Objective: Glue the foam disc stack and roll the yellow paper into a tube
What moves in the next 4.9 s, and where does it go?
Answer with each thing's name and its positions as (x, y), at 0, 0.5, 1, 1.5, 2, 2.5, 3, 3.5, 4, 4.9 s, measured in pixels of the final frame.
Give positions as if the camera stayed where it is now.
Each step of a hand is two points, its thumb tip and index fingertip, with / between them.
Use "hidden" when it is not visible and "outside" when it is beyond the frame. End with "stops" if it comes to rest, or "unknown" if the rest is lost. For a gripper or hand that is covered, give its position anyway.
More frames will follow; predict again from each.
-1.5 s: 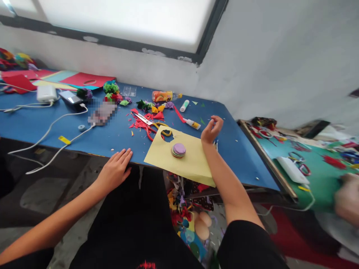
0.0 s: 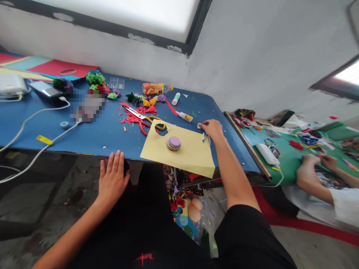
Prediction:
left hand: (126, 168)/(122, 152) (132, 164)/(135, 153) (126, 173)/(133, 171) (129, 179)/(149, 170) (143, 195)/(151, 174) (145, 192)/(149, 190) (139, 188)/(142, 184) (139, 193)/(136, 200) (125, 186)/(129, 182) (123, 185)/(127, 184)
right hand: (198, 124)/(201, 126) (196, 122)/(194, 122) (176, 169)/(171, 167) (151, 184)/(148, 181) (150, 184)/(144, 182) (156, 190)/(154, 197) (140, 196)/(138, 196) (136, 198)/(133, 198) (179, 146)/(177, 146) (179, 139)/(181, 142)

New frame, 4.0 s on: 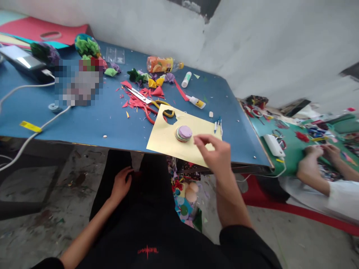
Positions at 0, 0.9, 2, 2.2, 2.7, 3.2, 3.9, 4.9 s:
right hand: (194, 138)/(191, 138) (191, 129)/(193, 133) (185, 138)/(181, 135) (185, 138)/(183, 138) (184, 139)/(185, 139) (186, 138)/(184, 139) (189, 134)/(186, 132) (195, 134)/(189, 136)

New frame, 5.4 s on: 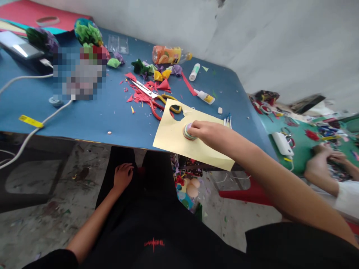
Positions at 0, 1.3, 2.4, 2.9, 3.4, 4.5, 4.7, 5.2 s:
white glue bottle with yellow label: (206, 97) (206, 97) (206, 97) (206, 97) (206, 94) (230, 113) (223, 116) (221, 119)
right hand: (200, 131)/(191, 137) (190, 135)/(192, 131) (193, 131)/(192, 134) (193, 131)/(195, 135) (207, 102)/(205, 101) (239, 112)/(233, 113) (234, 118)/(227, 117) (231, 119)/(224, 119)

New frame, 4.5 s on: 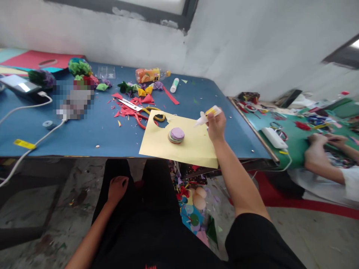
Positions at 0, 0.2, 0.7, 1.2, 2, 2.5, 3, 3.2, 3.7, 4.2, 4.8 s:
white glue bottle with yellow label: (208, 115) (204, 119) (204, 121) (201, 122) (199, 123) (198, 124) (197, 123) (201, 121) (203, 122) (201, 119) (210, 113)
right hand: (209, 112)/(208, 114) (206, 118)/(204, 119) (203, 119)/(202, 121) (201, 121)/(200, 122) (197, 122)/(199, 124) (196, 122)/(197, 123) (195, 122)/(196, 123) (202, 116)/(200, 121) (200, 117)/(205, 123) (199, 124)/(198, 114) (210, 113)/(207, 110)

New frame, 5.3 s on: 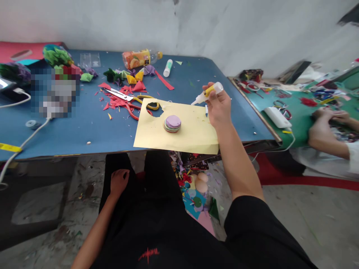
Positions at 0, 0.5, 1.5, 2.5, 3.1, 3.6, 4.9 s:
white glue bottle with yellow label: (208, 93) (208, 94) (206, 94) (206, 98) (208, 98) (210, 101) (218, 112)
right hand: (210, 92)/(206, 87) (207, 92)/(206, 87) (201, 93)/(204, 88) (200, 96)/(203, 92) (201, 94)/(203, 94) (205, 94)/(207, 95) (213, 111)/(218, 109)

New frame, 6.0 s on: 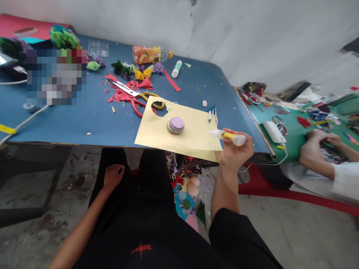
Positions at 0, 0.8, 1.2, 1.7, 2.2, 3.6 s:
white glue bottle with yellow label: (228, 137) (234, 115) (221, 114) (212, 118) (203, 131) (190, 142)
left hand: (123, 168)/(125, 168) (140, 187)/(143, 191) (162, 136)/(168, 119) (179, 138)/(178, 114) (178, 130)/(179, 127) unknown
right hand: (223, 135)/(233, 133) (234, 116)/(235, 115) (219, 117)/(226, 108) (211, 120)/(215, 110) (198, 133)/(208, 126) (189, 139)/(193, 137)

